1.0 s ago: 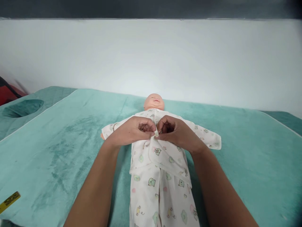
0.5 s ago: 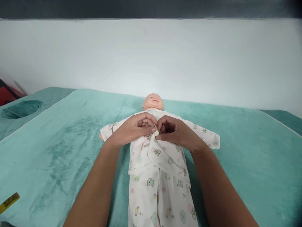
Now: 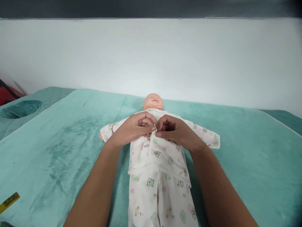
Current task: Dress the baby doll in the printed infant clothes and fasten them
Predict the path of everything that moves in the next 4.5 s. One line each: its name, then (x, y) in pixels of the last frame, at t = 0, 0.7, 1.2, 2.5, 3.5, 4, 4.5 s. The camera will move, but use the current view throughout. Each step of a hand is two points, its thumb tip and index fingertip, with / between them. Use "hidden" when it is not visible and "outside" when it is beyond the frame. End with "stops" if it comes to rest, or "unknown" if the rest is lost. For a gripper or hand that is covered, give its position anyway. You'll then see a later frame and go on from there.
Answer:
bear-print baby shirt: (157, 142) (158, 148) (161, 177) (159, 145) hidden hidden hidden
bear-print baby pants: (160, 198) (160, 198) (160, 198) (160, 198) (158, 213) outside hidden
left hand: (156, 128)/(157, 126) (153, 134)/(155, 131) (144, 174)/(149, 165) (94, 133)/(94, 127) outside outside unknown
right hand: (156, 134)/(161, 131) (157, 141)/(163, 140) (169, 170)/(162, 171) (210, 131)/(211, 127) outside unknown

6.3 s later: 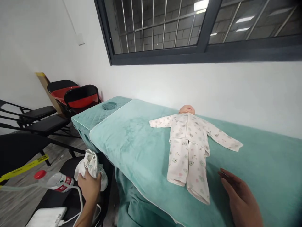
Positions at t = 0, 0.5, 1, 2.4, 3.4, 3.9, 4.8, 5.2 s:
white romper with teal print: (90, 167) (104, 152) (122, 134) (293, 167) (247, 152) stops
right hand: (223, 177)/(222, 173) (231, 192)/(229, 185) (198, 160)/(199, 147) (274, 162)/(291, 150) (188, 116)/(190, 117) (195, 114)/(194, 118) (194, 123)/(195, 125) (197, 122)/(197, 124)

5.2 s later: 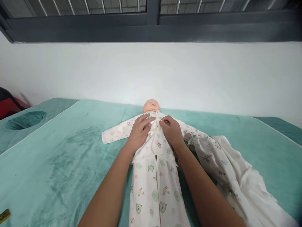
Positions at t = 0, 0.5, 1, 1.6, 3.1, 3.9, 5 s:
left hand: (150, 124)/(156, 119) (150, 124)/(155, 119) (149, 126)/(156, 121) (155, 130)/(159, 129) (154, 130)/(157, 129) (154, 130)/(156, 131) (153, 130)/(152, 128)
right hand: (162, 123)/(162, 125) (160, 121)/(158, 122) (161, 121)/(160, 122) (175, 123)/(175, 126) (188, 134)/(186, 131) (162, 136)/(167, 141) (165, 127)/(170, 133)

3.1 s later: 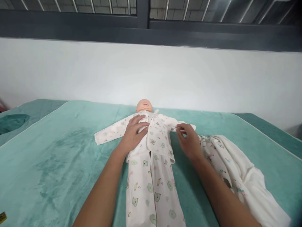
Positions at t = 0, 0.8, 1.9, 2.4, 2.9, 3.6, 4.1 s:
bear-print baby shirt: (151, 134) (150, 135) (150, 133) (149, 129) (149, 131) (147, 129) (146, 130)
left hand: (147, 128)/(150, 127) (148, 128)/(149, 129) (146, 128)/(145, 126) (108, 120)/(109, 120) (119, 122)/(118, 117) stops
right hand: (178, 130)/(176, 127) (155, 133)/(159, 137) (158, 125)/(162, 130) (183, 120)/(186, 126) (179, 125)/(179, 122) (127, 124)/(125, 122) (124, 125)/(120, 124)

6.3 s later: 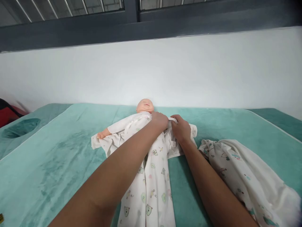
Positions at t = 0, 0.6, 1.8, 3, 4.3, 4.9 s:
bear-print baby shirt: (153, 136) (158, 135) (148, 139) stops
bear-print baby pants: (148, 175) (148, 175) (141, 171) (141, 196) outside outside
left hand: (164, 126)/(164, 123) (144, 116)/(147, 112) (128, 127)/(125, 122) (122, 171)/(118, 161) outside outside
right hand: (174, 122)/(171, 118) (180, 121)/(177, 117) (142, 131)/(145, 120) (147, 166)/(156, 160) outside outside

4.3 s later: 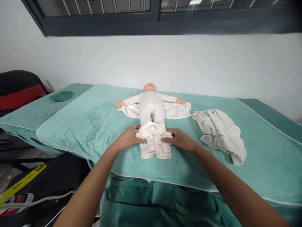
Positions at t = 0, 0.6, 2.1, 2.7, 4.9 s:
baby doll: (151, 106) (151, 106) (151, 106) (151, 106) (150, 98)
bear-print baby pants: (155, 140) (162, 142) (191, 112) (142, 127) (128, 118)
left hand: (148, 141)/(144, 139) (153, 133)/(151, 134) (159, 78)/(152, 75) (128, 108)/(128, 107) (146, 107)/(149, 108)
right hand: (163, 139)/(165, 138) (171, 135)/(166, 136) (196, 27)/(197, 48) (157, 105)/(159, 108) unknown

